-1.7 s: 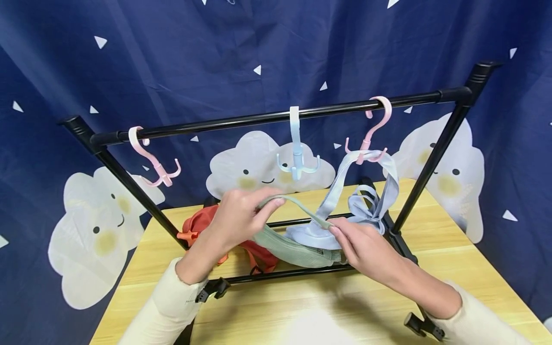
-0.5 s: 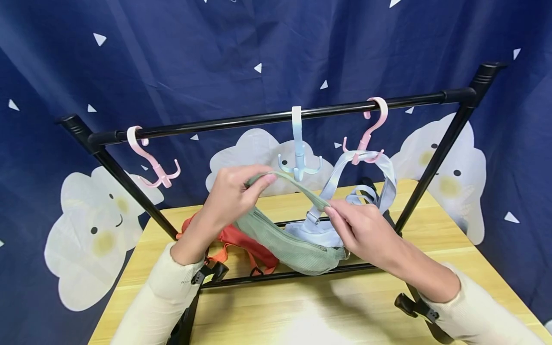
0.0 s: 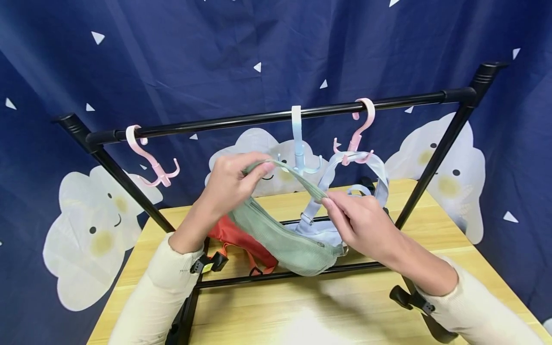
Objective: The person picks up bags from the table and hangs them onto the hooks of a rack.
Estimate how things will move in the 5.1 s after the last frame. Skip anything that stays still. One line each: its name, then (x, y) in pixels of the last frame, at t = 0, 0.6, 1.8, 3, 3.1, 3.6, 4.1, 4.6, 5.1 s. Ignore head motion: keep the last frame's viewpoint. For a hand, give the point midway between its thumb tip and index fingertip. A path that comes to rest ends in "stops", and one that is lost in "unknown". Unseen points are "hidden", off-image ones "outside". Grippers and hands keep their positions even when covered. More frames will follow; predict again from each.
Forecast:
green corduroy shoulder bag: (289, 244) (281, 233) (283, 232) (291, 241) (291, 243) (295, 245) (297, 247) stops
left hand: (272, 166) (271, 150) (274, 154) (276, 169) (277, 170) (280, 174) (284, 180) (283, 186) (277, 187)
right hand: (320, 207) (317, 189) (324, 175) (327, 184) (328, 184) (331, 185) (333, 187) (330, 191) (328, 194)

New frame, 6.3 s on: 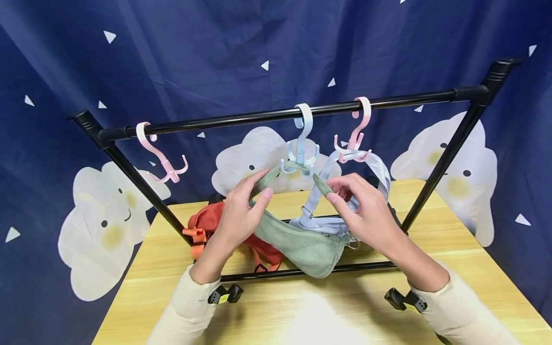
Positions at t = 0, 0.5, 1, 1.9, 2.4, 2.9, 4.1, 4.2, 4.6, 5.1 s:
green corduroy shoulder bag: (300, 244) (299, 244) (285, 235) stops
red-orange waist bag: (239, 236) (239, 236) (239, 236) (239, 236) (239, 236) (239, 236) (239, 236) (239, 236) (230, 223) (232, 225)
left hand: (268, 180) (261, 181) (252, 187) (235, 210) (232, 222) (230, 233) (231, 244) (230, 247) stops
right hand: (329, 192) (329, 194) (314, 210) (282, 230) (271, 240) (261, 252) (256, 266) (256, 268) (256, 270) (258, 274)

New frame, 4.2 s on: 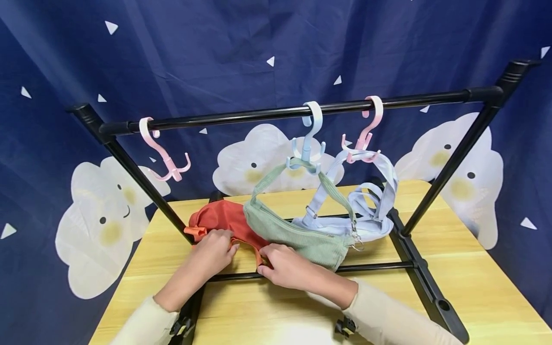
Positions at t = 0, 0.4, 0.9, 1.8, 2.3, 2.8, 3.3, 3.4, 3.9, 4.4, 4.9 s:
left hand: (232, 246) (231, 250) (230, 249) (234, 250) (233, 256) (232, 251) (234, 250) (234, 248) (228, 260) (217, 261) (213, 251)
right hand: (258, 268) (258, 270) (260, 274) (259, 268) (258, 266) (252, 256) (249, 250) (249, 250) (249, 247) (254, 239) (253, 236)

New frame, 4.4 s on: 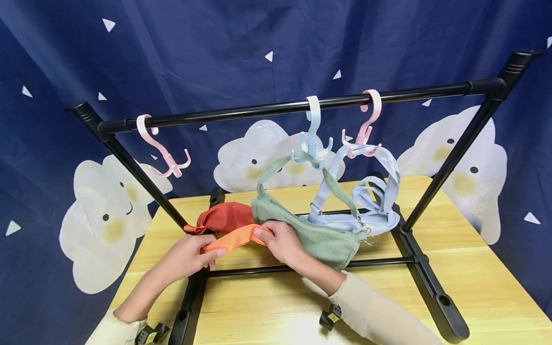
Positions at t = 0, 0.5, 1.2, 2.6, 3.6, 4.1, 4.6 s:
red-orange waist bag: (235, 222) (238, 231) (240, 245) (227, 252) (216, 244) (210, 242) (205, 236)
left hand: (218, 257) (214, 247) (205, 237) (185, 218) (170, 206) (158, 194) (142, 180)
right hand: (254, 236) (253, 232) (248, 223) (236, 215) (227, 205) (222, 198) (218, 188)

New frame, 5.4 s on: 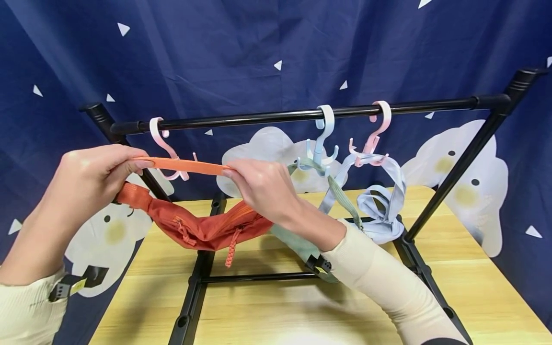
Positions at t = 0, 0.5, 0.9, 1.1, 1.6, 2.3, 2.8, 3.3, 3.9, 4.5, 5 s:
red-orange waist bag: (209, 231) (207, 231) (209, 232) (211, 233) (213, 237) (216, 241) (219, 246) (221, 249) (223, 252) (225, 254) (226, 256)
left hand: (143, 161) (140, 156) (140, 158) (142, 160) (144, 167) (150, 176) (157, 182) (160, 185) (163, 195) (170, 204) (176, 207)
right hand: (223, 172) (217, 165) (216, 163) (216, 163) (214, 169) (216, 174) (218, 177) (221, 182) (228, 189) (232, 195) (236, 197)

